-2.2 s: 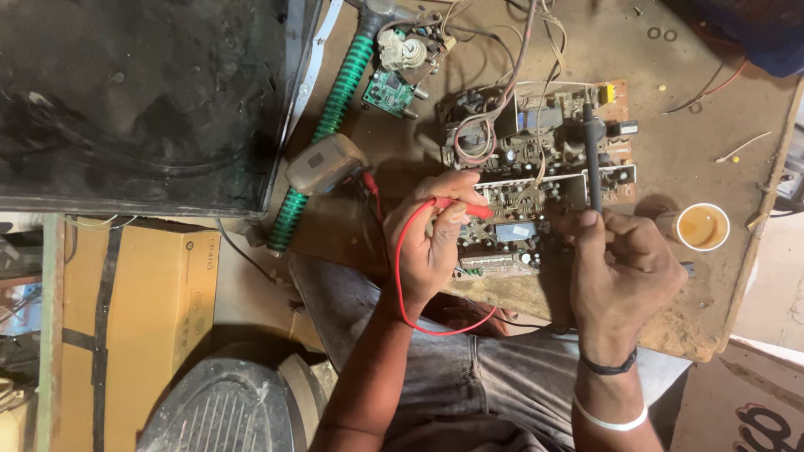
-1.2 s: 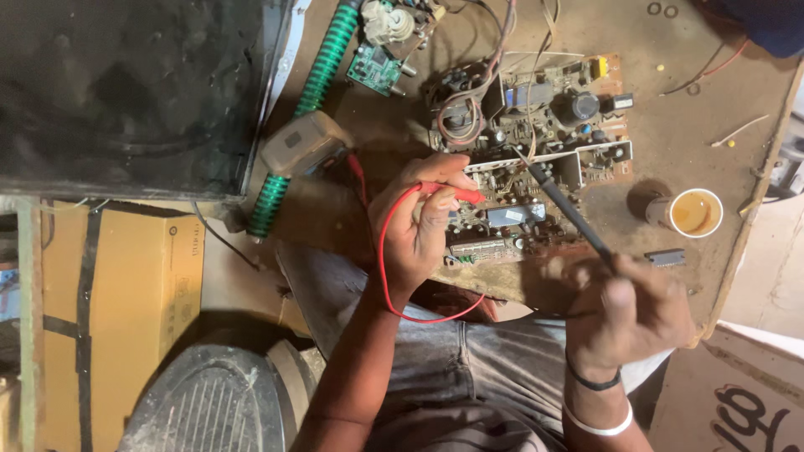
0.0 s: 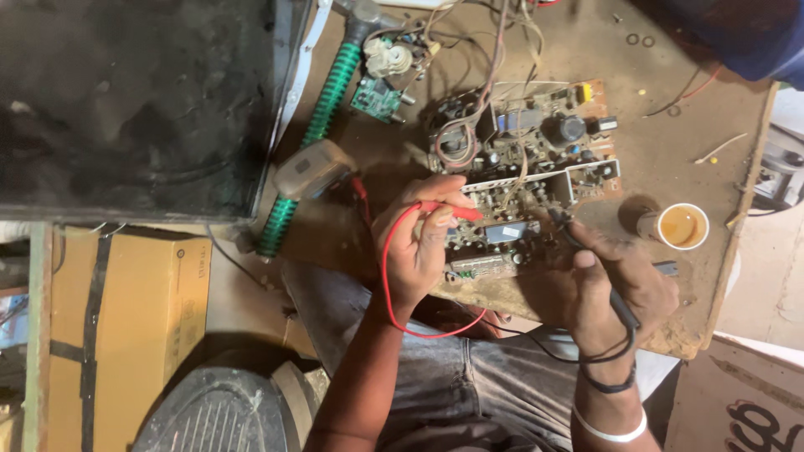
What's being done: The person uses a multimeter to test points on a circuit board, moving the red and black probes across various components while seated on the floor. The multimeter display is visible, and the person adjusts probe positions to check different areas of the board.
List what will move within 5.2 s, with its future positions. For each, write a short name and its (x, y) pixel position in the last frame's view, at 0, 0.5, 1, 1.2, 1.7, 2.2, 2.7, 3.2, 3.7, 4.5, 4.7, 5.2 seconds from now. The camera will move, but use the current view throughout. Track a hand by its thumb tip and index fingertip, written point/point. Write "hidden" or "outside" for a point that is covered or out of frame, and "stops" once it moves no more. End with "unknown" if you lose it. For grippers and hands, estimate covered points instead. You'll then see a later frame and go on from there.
black test probe: (601, 276) (587, 276) (558, 279) (558, 269) (559, 270) (565, 270) (591, 298) (593, 299) (577, 292) (577, 274) stops
right hand: (584, 240)/(582, 229) (576, 251)/(571, 235) (537, 265)/(530, 246) (541, 257)/(530, 235) (534, 251)/(529, 235) (545, 253)/(531, 234) (566, 283)/(547, 262) (575, 277)/(555, 265) (556, 269)/(536, 254) (572, 267)/(544, 254) stops

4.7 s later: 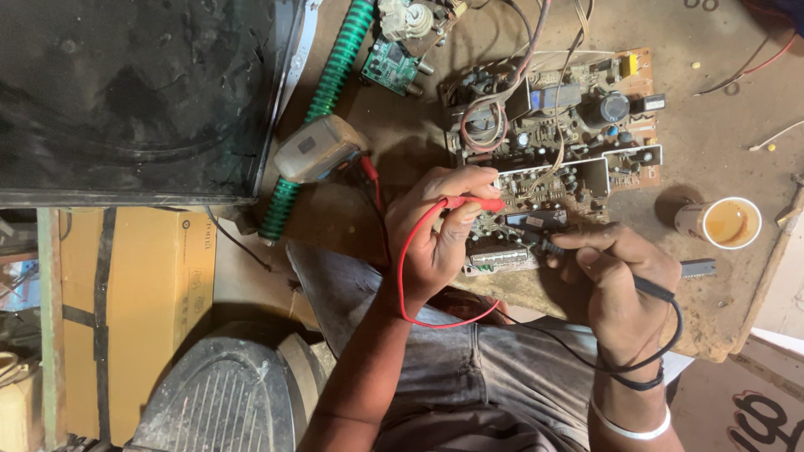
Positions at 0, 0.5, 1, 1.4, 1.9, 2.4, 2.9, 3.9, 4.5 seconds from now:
red test probe: (474, 203) (473, 203) (474, 203) (475, 203) (474, 203) (475, 203) (477, 204) (484, 207) (491, 215)
black test probe: (602, 269) (601, 268) (598, 269) (597, 269) (619, 273) (611, 271) (603, 273) (629, 285) (612, 262)
left hand: (478, 196)/(484, 176) (477, 198)/(484, 177) (476, 200)/(484, 177) (477, 198)/(486, 178) (477, 198)/(485, 179) (480, 198)/(486, 177) (479, 198)/(488, 179) (497, 207)/(498, 182) (503, 213)/(515, 189)
right hand: (594, 259)/(565, 241) (595, 258)/(566, 242) (591, 257)/(563, 241) (593, 252)/(566, 239) (620, 260)/(584, 248) (608, 263)/(577, 247) (596, 260)/(569, 247) (634, 255)/(584, 235) (571, 236)/(575, 220)

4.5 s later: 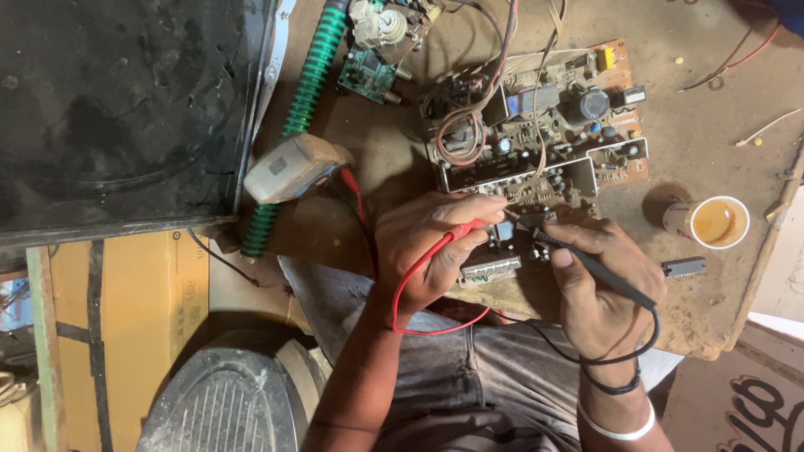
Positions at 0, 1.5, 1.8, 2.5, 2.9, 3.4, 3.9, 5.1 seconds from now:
red test probe: (470, 227) (468, 227) (468, 227) (463, 222) (451, 219) (465, 222) stops
left hand: (482, 225)/(494, 200) (483, 226)/(491, 201) (483, 225)/(490, 202) (487, 222)/(484, 201) (475, 214)/(470, 196) (486, 220)/(482, 201) (487, 220)/(484, 196) (488, 221)/(486, 193)

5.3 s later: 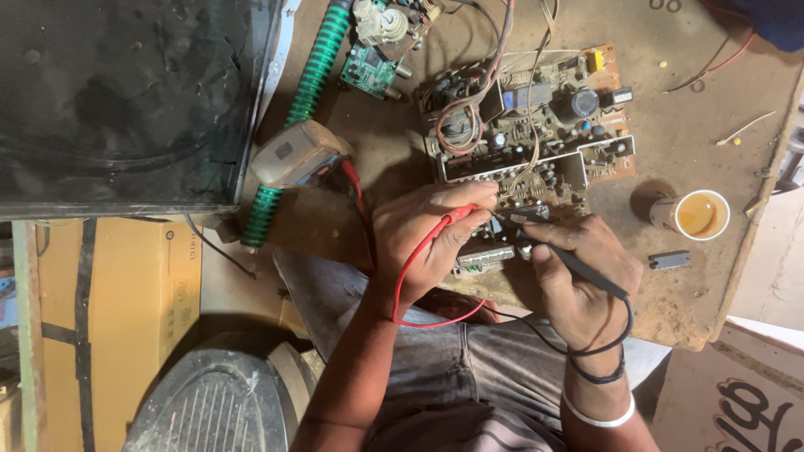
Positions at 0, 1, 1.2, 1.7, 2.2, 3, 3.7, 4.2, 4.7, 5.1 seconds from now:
red test probe: (461, 213) (448, 217) (453, 218) (455, 216) (455, 218) (453, 216) (299, 278) (258, 157) (277, 135) (287, 151)
grey digital multimeter: (299, 156) (299, 156) (299, 156) (299, 156) (299, 156) (299, 156) (299, 156) (316, 140) (325, 117) (335, 131)
left hand: (486, 209)/(485, 182) (470, 213)/(463, 192) (474, 213)/(468, 192) (476, 210)/(470, 193) (484, 212)/(474, 201) (483, 209)/(472, 198) (306, 257)/(320, 236) (326, 143)/(278, 143) (321, 127)/(302, 150) (323, 151)/(305, 162)

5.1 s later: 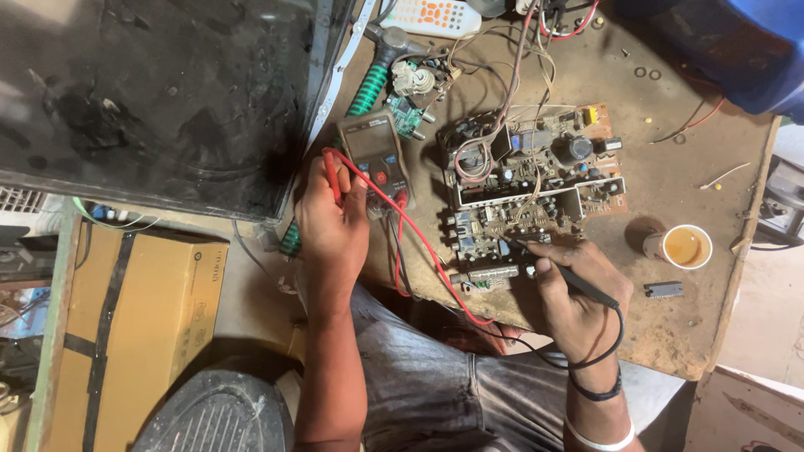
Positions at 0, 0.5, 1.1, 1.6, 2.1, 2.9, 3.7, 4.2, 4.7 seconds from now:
red test probe: (333, 176) (315, 195) (317, 186) (334, 231) (418, 247) (452, 243) (358, 125) (349, 151) (337, 162)
grey digital multimeter: (377, 161) (362, 165) (369, 168) (361, 160) (361, 160) (361, 160) (377, 140) (363, 153) (349, 155)
left hand: (362, 177)/(347, 185) (351, 182)/(337, 179) (360, 177)/(340, 202) (292, 283)/(351, 216) (412, 264)/(457, 220) (457, 253)/(459, 225) (418, 152)/(345, 140) (407, 180)/(346, 163) (395, 170)/(335, 157)

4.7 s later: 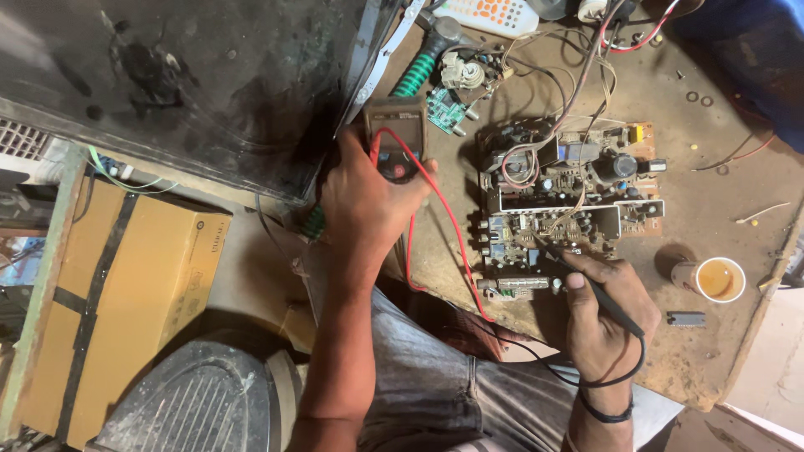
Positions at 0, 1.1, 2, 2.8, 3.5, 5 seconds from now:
red test probe: (376, 149) (396, 169) (398, 166) (390, 214) (528, 326) (505, 255)
grey digital multimeter: (397, 144) (419, 162) (420, 163) (428, 152) stops
left hand: (434, 166)/(375, 144) (454, 185)/(417, 149) (451, 191)/(422, 151) (412, 194)/(392, 160) (407, 283)/(454, 231) (511, 258)/(522, 234)

